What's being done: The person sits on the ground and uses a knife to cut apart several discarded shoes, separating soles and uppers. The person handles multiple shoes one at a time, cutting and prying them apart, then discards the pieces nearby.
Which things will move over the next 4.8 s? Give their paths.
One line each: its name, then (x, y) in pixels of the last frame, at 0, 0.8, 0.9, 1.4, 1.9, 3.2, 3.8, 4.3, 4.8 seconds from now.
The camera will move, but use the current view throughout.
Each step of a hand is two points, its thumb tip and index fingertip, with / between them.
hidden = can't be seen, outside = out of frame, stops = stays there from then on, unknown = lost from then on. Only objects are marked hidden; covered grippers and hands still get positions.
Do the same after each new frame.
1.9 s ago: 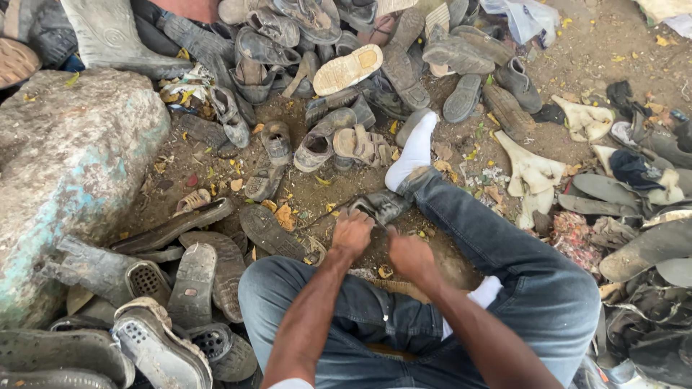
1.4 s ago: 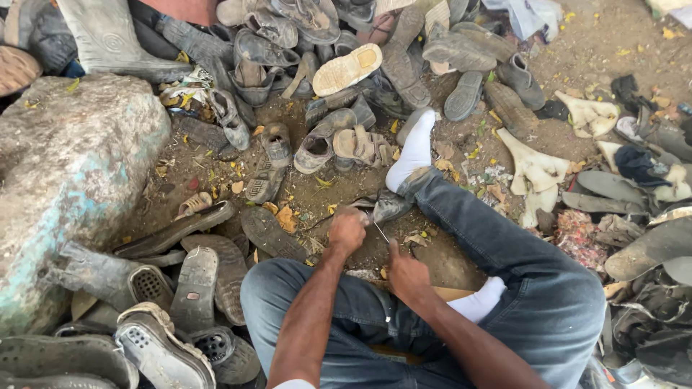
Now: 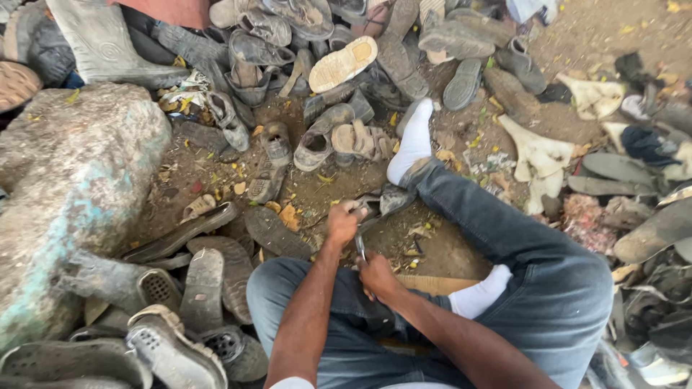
knife: (360, 249) (374, 260) (374, 264) (356, 261) (382, 260) (400, 222) (388, 218) (394, 219) (411, 214)
black leather shoe upper: (384, 203) (391, 220) (392, 218) (386, 217) (388, 217) (371, 185) (366, 180) (361, 183) (388, 214)
left hand: (368, 210)/(364, 206) (384, 216)/(384, 214) (385, 216)/(385, 215) (377, 209)/(377, 207) (373, 226)/(381, 211) (400, 195)/(398, 195) (387, 173)/(386, 171) (383, 201)/(382, 200) (399, 200)/(404, 202)
right hand: (360, 258)/(357, 264) (367, 269)/(367, 268) (365, 271)/(366, 271) (349, 263)/(345, 268) (380, 274)/(379, 279) (400, 233)/(400, 229) (388, 233)/(389, 230) (394, 231)/(396, 228) (408, 220)/(407, 214)

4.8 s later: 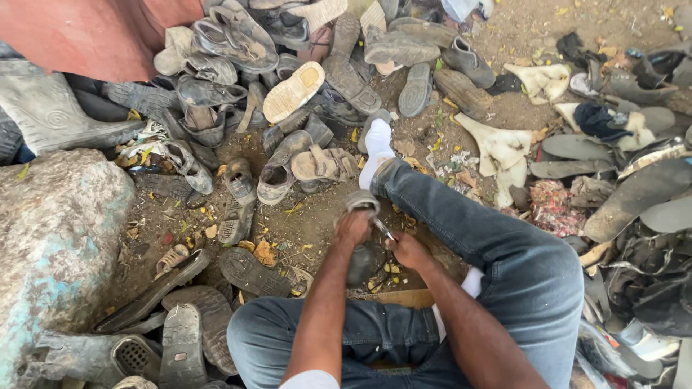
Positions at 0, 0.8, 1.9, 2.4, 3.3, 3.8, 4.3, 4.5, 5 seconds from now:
knife: (383, 229) (375, 227) (354, 250) (360, 269) (367, 272) (374, 277) (371, 272) (379, 245) (354, 201)
black leather shoe upper: (361, 232) (345, 218) (348, 211) (361, 215) (365, 208) (352, 213) (340, 213) (326, 209) (333, 206)
left hand: (369, 218)/(375, 218) (372, 213)/(368, 211) (348, 200)/(347, 196) (361, 249)/(344, 203) (362, 220)/(345, 222) (359, 209)/(352, 224) (345, 206)/(346, 221) (343, 215)/(341, 225) (347, 220)/(330, 226)
right hand: (380, 237)/(379, 230) (378, 240)/(377, 239) (353, 263)/(355, 263) (358, 276)/(359, 269) (366, 280)/(369, 276) (373, 290)/(373, 289) (368, 283)/(369, 281) (379, 264)/(380, 255) (361, 212)/(357, 198)

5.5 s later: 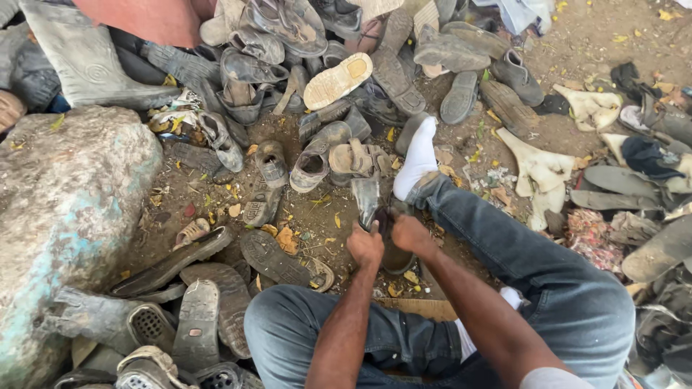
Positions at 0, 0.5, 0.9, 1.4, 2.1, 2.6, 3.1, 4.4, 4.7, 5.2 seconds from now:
knife: hidden hidden hidden (414, 260) (397, 258) (392, 255) (408, 234) (420, 232) (412, 216) (420, 219)
black leather shoe upper: (369, 203) (366, 206) (349, 220) (333, 218) (336, 212) hidden hidden hidden hidden hidden
tan strapped sandal: (358, 160) (358, 160) (358, 160) (358, 160) (358, 160) (358, 160) (358, 160) (368, 162) (354, 227) (368, 233)
left hand: (378, 221)/(356, 221) (373, 220)/(349, 222) (360, 227)/(341, 229) (350, 227)/(329, 227) (348, 225)/(326, 227) (674, 319)/outside (382, 231)/(381, 243) (371, 169)/(353, 161) (349, 231)/(330, 237) (398, 250)/(392, 222)
right hand: (393, 236)/(394, 232) (391, 257)/(397, 257) (389, 273)/(394, 270) (418, 277)/(416, 268) (407, 275)/(401, 251) (403, 274)/(400, 261) (414, 253)/(417, 230) (419, 242)/(422, 221) (413, 235)/(418, 215) (423, 242)/(429, 222)

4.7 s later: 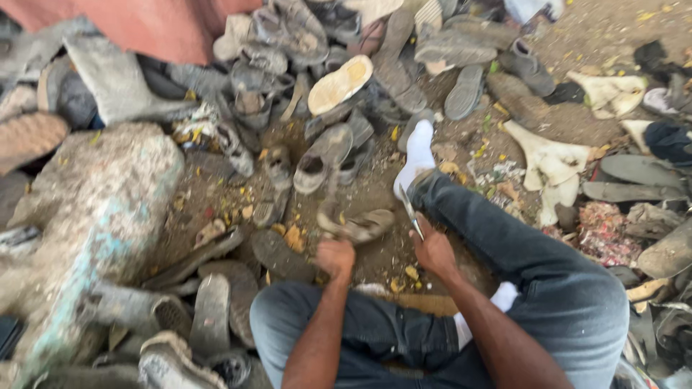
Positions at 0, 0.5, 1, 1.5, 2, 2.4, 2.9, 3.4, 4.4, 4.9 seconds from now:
knife: (411, 213) (419, 216) (417, 234) (412, 228) (407, 231) (404, 222) (403, 225) (404, 237) (395, 239) (394, 226)
tan strapped sandal: (359, 225) (371, 231) (380, 224) (382, 224) (377, 229) (379, 227) (377, 228) (378, 232) (380, 235) (386, 240)
left hand: (351, 229)/(334, 235) (399, 246)/(393, 219) (398, 225)/(389, 211) (398, 227)/(392, 216) (398, 229)/(390, 220) (397, 224)/(391, 213) (397, 225)/(389, 212) (396, 225)/(389, 218) (355, 187)/(362, 190) (374, 211)/(360, 211)
right hand: (412, 231)/(417, 212) (422, 238)/(428, 218) (416, 244)/(418, 232) (416, 238)/(413, 223) (415, 244)/(414, 237) (410, 235)/(411, 227) (411, 239)/(412, 232) (409, 247)/(410, 242) (402, 252)/(406, 253) (403, 242)/(407, 236)

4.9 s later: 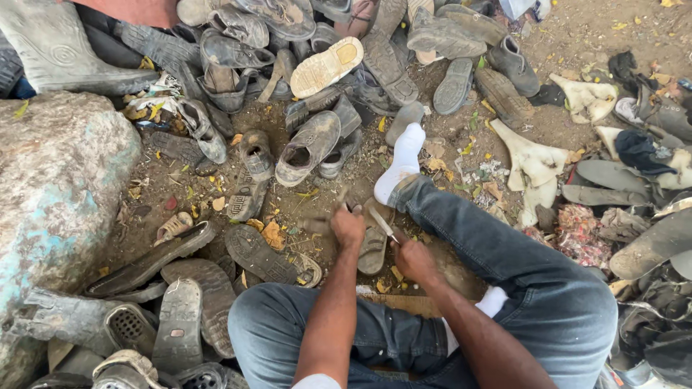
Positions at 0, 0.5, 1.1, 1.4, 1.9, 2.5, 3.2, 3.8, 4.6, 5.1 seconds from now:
knife: (382, 224) (372, 216) (373, 225) (368, 223) (363, 254) (393, 240) (390, 242) (386, 249) (395, 225) (393, 224)
tan sandal strap piece: hidden hidden hidden hidden (291, 215) (345, 187) stops
tan sandal strap piece: hidden hidden hidden hidden hidden hidden hidden hidden (307, 227) (337, 257)
left hand: (360, 207)/(345, 206) (358, 206)/(341, 205) (355, 208)/(342, 206) (352, 204)/(342, 204) (310, 196)/(299, 197) (384, 243)/(378, 232) (373, 238)/(375, 223) (373, 233)/(369, 224) (323, 211)/(312, 209) (359, 264)/(342, 258)
right hand: (391, 240)/(394, 234) (380, 226)/(374, 206) (384, 238)/(379, 231) (384, 244)/(376, 226) (385, 260)/(377, 250) (406, 254)/(401, 236) (407, 257)/(398, 244) (398, 266)/(391, 254) (411, 256)/(407, 240) (406, 246)/(404, 227)

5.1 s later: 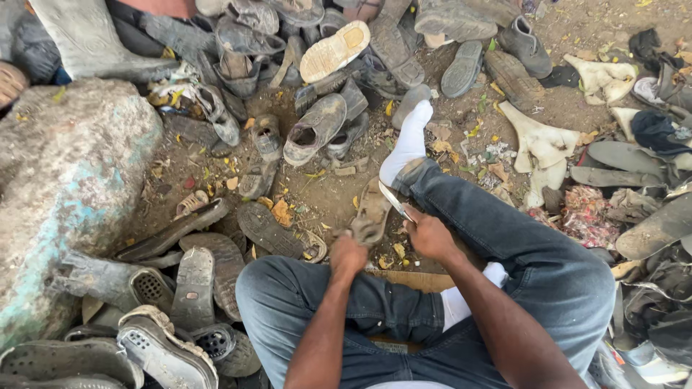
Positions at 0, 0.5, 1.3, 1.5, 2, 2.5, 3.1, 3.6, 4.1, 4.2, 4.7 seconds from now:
knife: (395, 202) (396, 206) (405, 214) (420, 207) (410, 197) (391, 205) (407, 187) (388, 202) (388, 209) (387, 208) (382, 212)
tan strapped sandal: (371, 213) (371, 213) (371, 213) (371, 213) (349, 216) hidden hidden hidden hidden hidden hidden
tan sandal strap piece: (350, 166) (366, 155) hidden hidden hidden hidden hidden hidden hidden hidden hidden
dusty grey sneaker: (315, 129) (315, 129) (315, 129) (315, 129) (315, 129) (315, 129) (368, 200) (372, 202) (373, 195) stops
left hand: (363, 242)/(347, 236) (367, 171)/(356, 158) (588, 265)/(593, 234) (420, 193)/(410, 188) (330, 222)/(341, 223) (253, 212)/(247, 199) (355, 226)/(354, 222) (363, 218)/(366, 221) (368, 215)/(370, 213) (369, 215)/(371, 213) (372, 220)/(371, 213)
right hand: (407, 223)/(406, 205) (409, 226)/(408, 205) (423, 232)/(416, 214) (430, 227)/(428, 209) (421, 220)/(423, 200) (403, 224)/(402, 206) (413, 209)/(415, 192) (400, 224)/(401, 206) (404, 230)/(403, 213) (407, 227)/(404, 213) (407, 238)/(404, 219)

